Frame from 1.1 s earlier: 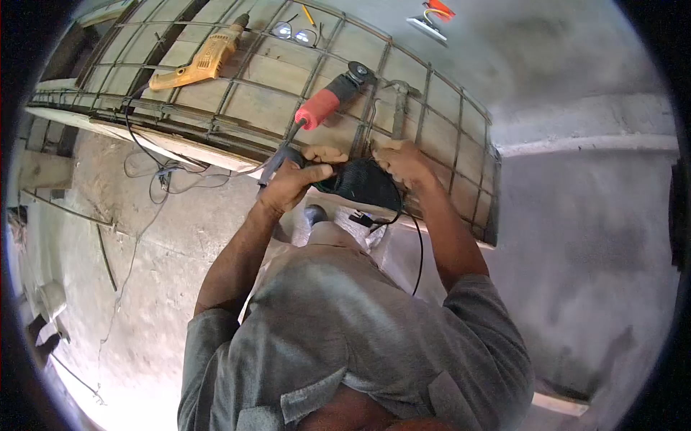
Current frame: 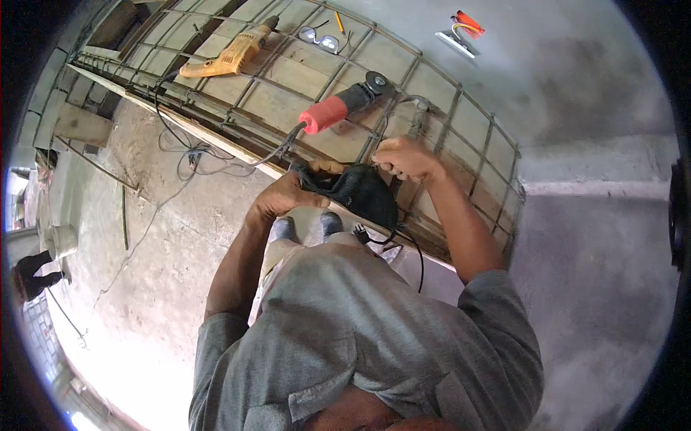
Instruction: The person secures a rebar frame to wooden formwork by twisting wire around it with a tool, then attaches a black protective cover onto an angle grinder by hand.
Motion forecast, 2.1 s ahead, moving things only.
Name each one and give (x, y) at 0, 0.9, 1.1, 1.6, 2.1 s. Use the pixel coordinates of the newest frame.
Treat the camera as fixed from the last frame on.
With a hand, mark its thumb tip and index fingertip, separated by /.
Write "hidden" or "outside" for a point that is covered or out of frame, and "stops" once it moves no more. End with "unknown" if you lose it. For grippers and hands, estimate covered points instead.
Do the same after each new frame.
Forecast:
left hand: (331, 205)/(342, 169) (312, 170)/(312, 164) (300, 206)/(295, 205) (367, 165)/(360, 161) (383, 158)/(371, 152)
right hand: (374, 156)/(379, 162) (374, 164)/(375, 172) (374, 161)/(374, 170) (376, 158)/(377, 159) (381, 170)/(383, 165)

